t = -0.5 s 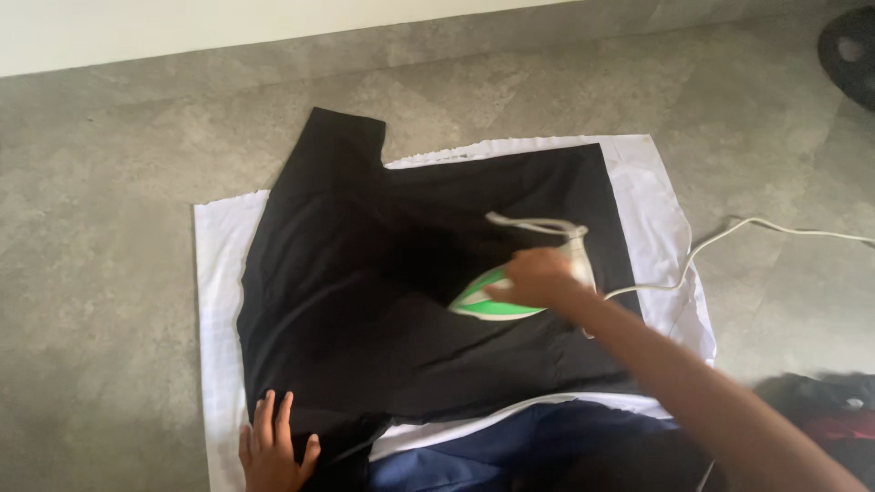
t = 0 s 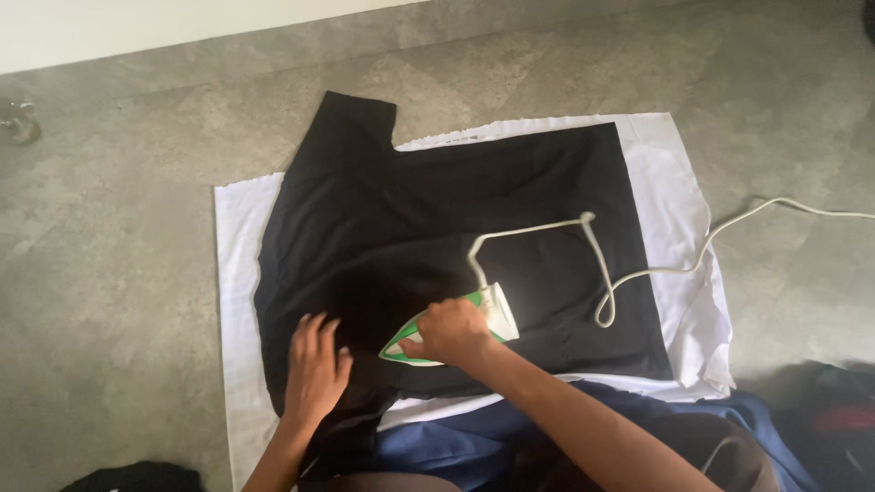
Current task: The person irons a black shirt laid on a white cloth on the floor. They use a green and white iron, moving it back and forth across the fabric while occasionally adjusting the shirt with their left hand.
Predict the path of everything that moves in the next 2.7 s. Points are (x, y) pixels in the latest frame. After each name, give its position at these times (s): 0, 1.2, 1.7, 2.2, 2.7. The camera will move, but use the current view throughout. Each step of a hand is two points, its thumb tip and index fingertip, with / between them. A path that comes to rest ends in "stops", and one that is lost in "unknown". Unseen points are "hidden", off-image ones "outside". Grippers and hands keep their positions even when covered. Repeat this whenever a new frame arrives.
green and white iron: (454, 332) (561, 227) (439, 274) (538, 228) (568, 212)
right hand: (403, 341)/(445, 339) (523, 211)/(568, 229) (392, 272)/(432, 278) (497, 215)/(541, 218) (536, 177)/(577, 203)

